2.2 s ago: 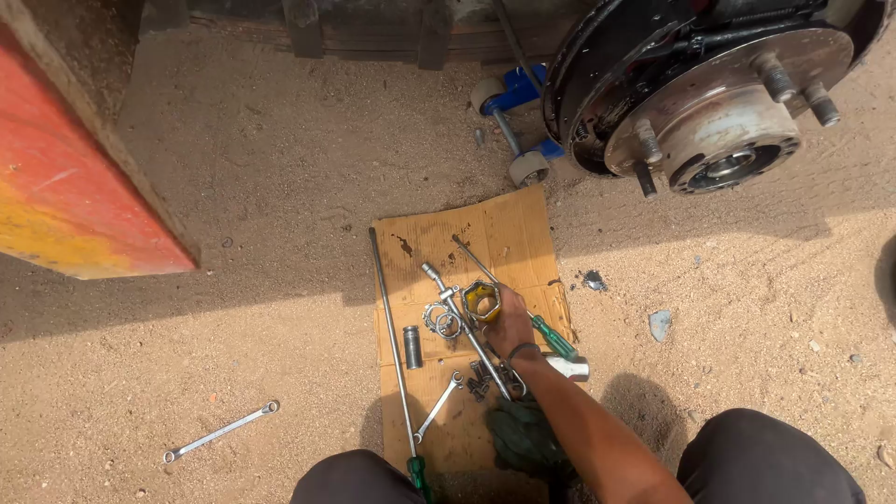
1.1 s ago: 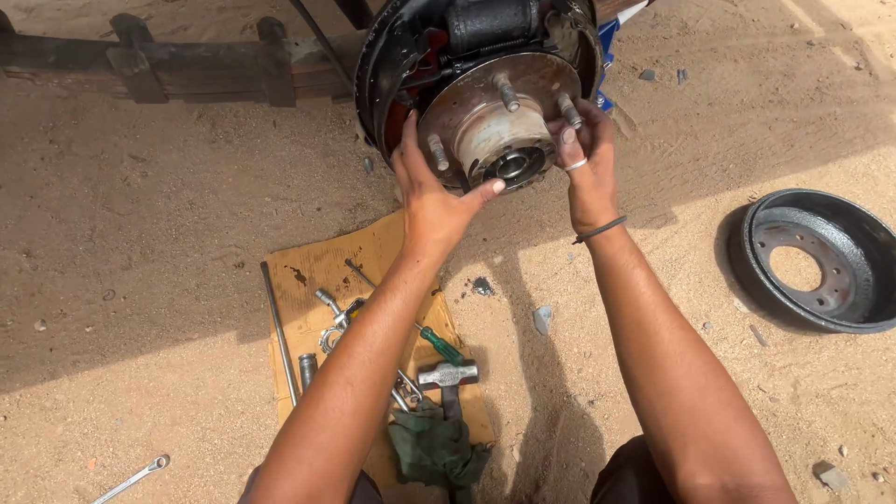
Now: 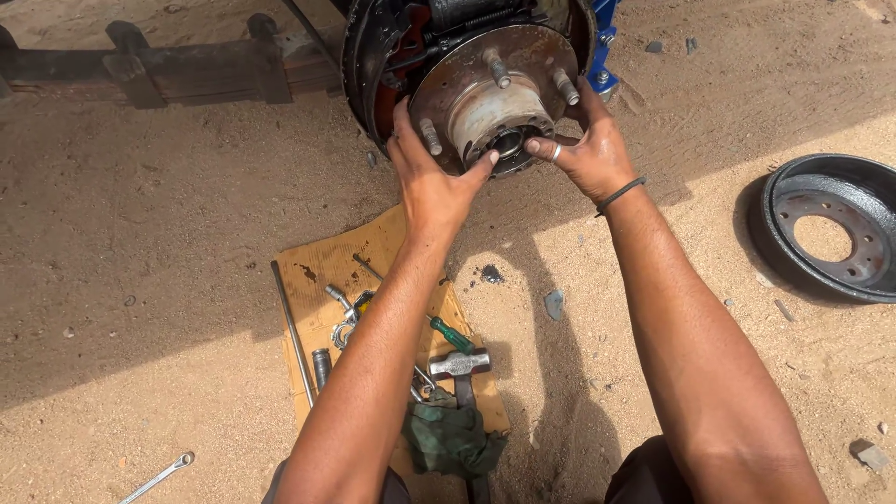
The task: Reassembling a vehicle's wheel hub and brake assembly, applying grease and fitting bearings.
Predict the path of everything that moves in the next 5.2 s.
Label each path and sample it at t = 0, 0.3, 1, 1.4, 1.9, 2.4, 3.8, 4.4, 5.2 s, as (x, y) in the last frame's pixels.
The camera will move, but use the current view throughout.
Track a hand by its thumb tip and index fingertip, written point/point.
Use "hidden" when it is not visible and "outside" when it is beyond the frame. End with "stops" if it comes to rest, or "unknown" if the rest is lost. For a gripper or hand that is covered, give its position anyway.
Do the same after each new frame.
wheel hub with studs: (496, 104) (500, 101) (499, 107) (502, 103) (507, 97) (517, 71) (470, 83) (488, 69) (517, 75)
left hand: (493, 161)/(401, 98) (491, 160)/(400, 99) (496, 160)/(401, 103) (502, 151)/(404, 94) (503, 151)/(402, 100) (469, 119)/(399, 94) (426, 113)/(413, 115) (436, 124)/(420, 131) (444, 106)/(434, 113)
right hand: (521, 153)/(578, 74) (522, 151)/(584, 78) (521, 155)/(580, 68) (513, 147)/(587, 62) (515, 145)/(587, 55) (609, 73)/(602, 48) (583, 45)/(582, 28) (580, 50)/(572, 44) (587, 40)/(582, 39)

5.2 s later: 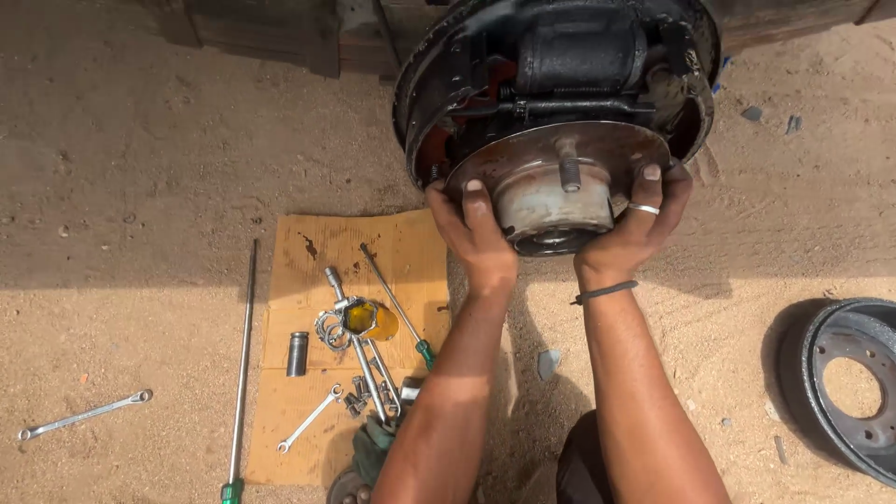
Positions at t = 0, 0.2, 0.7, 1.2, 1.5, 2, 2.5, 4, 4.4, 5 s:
wheel hub with studs: (556, 189) (558, 177) (566, 193) (565, 167) (572, 180) (562, 153) (565, 153) (556, 175) stops
green rag: (371, 448) (371, 448) (371, 448) (371, 448) (371, 448) (371, 448) (371, 448) (371, 448) (369, 441) (352, 413)
left hand: (473, 167)/(465, 158) (473, 171)/(466, 165) (482, 173)/(468, 167) (481, 158)/(469, 153) (491, 171)/(475, 165) (482, 148)/(464, 142) (478, 143)/(471, 140) (356, 301)/(355, 297) (325, 407)/(343, 415) (327, 384)/(322, 394)
right hand: (662, 153)/(659, 141) (667, 156)/(661, 143) (663, 164)/(659, 153) (665, 164)/(668, 145) (671, 177)/(670, 157) (668, 140)/(670, 115) (663, 140)/(662, 127) (450, 346)/(465, 323) (382, 435)/(372, 404) (375, 412)/(364, 370)

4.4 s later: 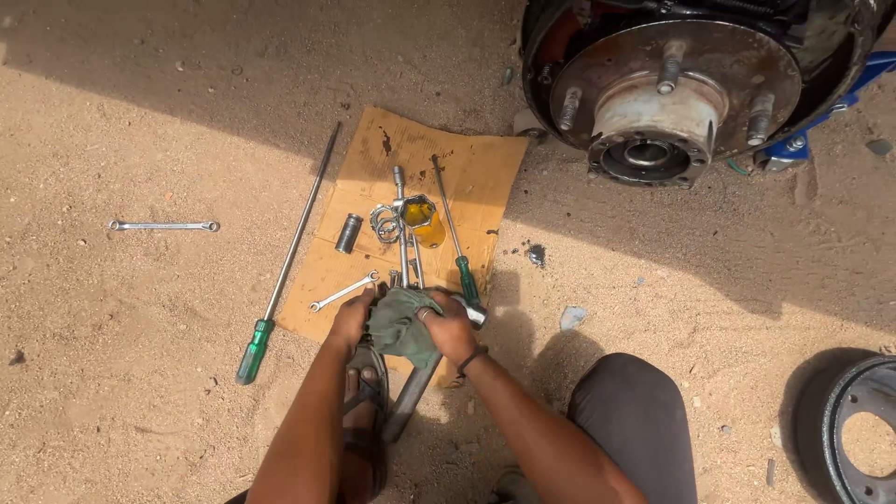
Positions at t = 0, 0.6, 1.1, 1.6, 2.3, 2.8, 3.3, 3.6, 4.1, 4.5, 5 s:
green rag: (402, 323) (394, 296) (429, 285) (446, 299) stops
shorter green-handled flat screwdriver: (455, 235) (455, 235) (439, 258) (635, 347) (627, 329) (608, 314) (614, 306) (638, 322) (632, 317) (628, 317) (622, 315)
left hand: (373, 283)/(384, 299) (382, 264)/(373, 275) (421, 251)/(429, 257) (454, 273)/(429, 262) (610, 245)/(617, 234) (616, 256)/(618, 250) (623, 247)/(624, 238) (632, 232)/(631, 230) (630, 231)/(634, 229) (580, 193)/(607, 202) (587, 171)/(606, 175)
right hand: (414, 321)/(412, 295) (416, 297)/(417, 258) (441, 312)/(448, 318) (634, 465)/(644, 433) (654, 402)/(626, 385) (612, 383)/(611, 364) (623, 390)/(617, 368) (657, 400)/(636, 375) (644, 399)/(626, 375) (633, 399)/(616, 377) (626, 401)/(614, 375)

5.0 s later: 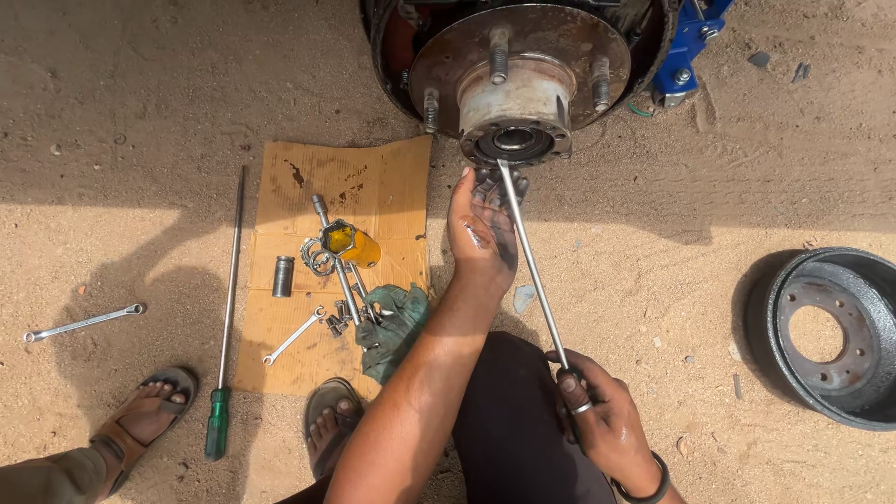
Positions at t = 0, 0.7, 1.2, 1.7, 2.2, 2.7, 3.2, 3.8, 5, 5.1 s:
wheel hub with studs: (517, 87) (517, 87) (517, 87) (517, 87) (517, 87) (517, 87) (517, 87) (517, 87) (505, 68) (504, 67)
green rag: (392, 328) (392, 328) (392, 328) (392, 328) (392, 328) (392, 328) (390, 310) (398, 336) (413, 319) (413, 319)
shorter green-handled flat screwdriver: (540, 297) (539, 295) (559, 283) (558, 297) (474, 337) (237, 306) (346, 229) (361, 172) stops
flat metal ring washer: (514, 143) (516, 139) (513, 143) (406, 263) (323, 347) (303, 299) (308, 279) stops
left hand: (467, 170)/(488, 169) (495, 160)/(487, 159) (504, 159)/(484, 157) (391, 265)/(387, 258) (311, 349)/(308, 343) (289, 303)/(288, 303) (401, 326)/(381, 308) (390, 285)/(373, 270) (500, 118)/(390, 42) (501, 118)/(389, 41)
right hand: (562, 378)/(548, 355) (566, 375)/(559, 351) (577, 372)/(572, 348) (594, 384)/(593, 356) (566, 400)/(565, 371) (391, 308)/(388, 294) (406, 264)/(404, 235) (416, 235)/(417, 229) (514, 130)/(615, 44) (517, 129)/(620, 43)

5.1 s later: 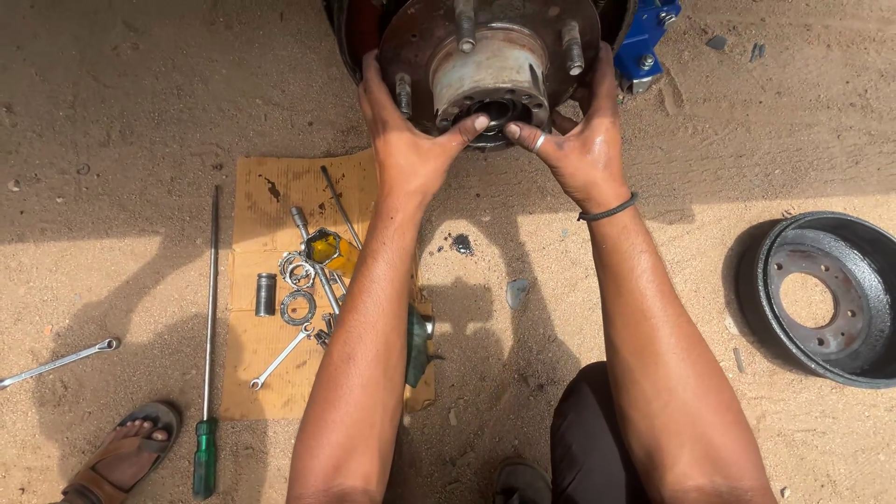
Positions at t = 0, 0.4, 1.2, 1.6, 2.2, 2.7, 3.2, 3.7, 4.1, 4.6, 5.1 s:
wheel hub with studs: (490, 67) (490, 61) (496, 66) (497, 63) (497, 61) (498, 71) (498, 60) (502, 97) (504, 55) (518, 49) (506, 45)
left hand: (491, 120)/(368, 50) (486, 123)/(368, 49) (479, 128)/(370, 47) (475, 128)/(374, 44) (475, 131)/(377, 41) (492, 127)/(375, 46) (490, 121)/(382, 36) (498, 126)/(385, 52) (497, 119)/(391, 37) (498, 121)/(386, 49) (501, 116)/(393, 35)
right hand: (508, 130)/(605, 34) (510, 123)/(604, 35) (526, 126)/(609, 31) (533, 124)/(617, 33) (519, 126)/(611, 28) (529, 129)/(608, 27) (515, 132)/(609, 29) (528, 130)/(620, 18) (524, 116)/(613, 5) (538, 119)/(628, 6) (530, 112)/(606, 11)

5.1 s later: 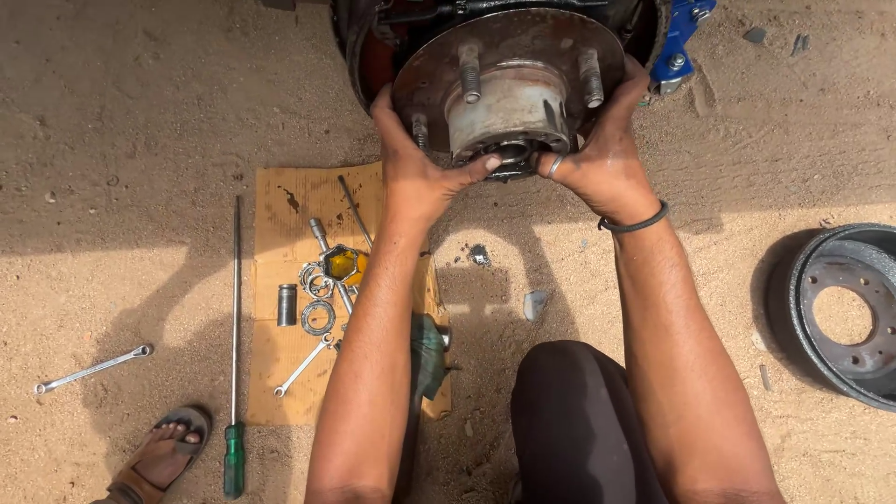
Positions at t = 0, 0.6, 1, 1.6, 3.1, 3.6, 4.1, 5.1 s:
wheel hub with studs: (508, 98) (510, 123) (505, 138) (500, 131) (514, 143) (517, 144) (519, 153) (508, 138)
left hand: (503, 168)/(396, 86) (502, 182)/(398, 95) (502, 179)/(395, 106) (492, 184)/(384, 109) (501, 207)/(413, 125) (499, 206)/(413, 135) (501, 154)/(405, 94) (509, 209)/(416, 137)
right hand: (534, 159)/(612, 61) (544, 172)/(626, 67) (530, 181)/(606, 74) (530, 181)/(606, 76) (556, 169)/(628, 68) (552, 158)/(619, 60) (554, 158)/(619, 68) (538, 201)/(610, 91)

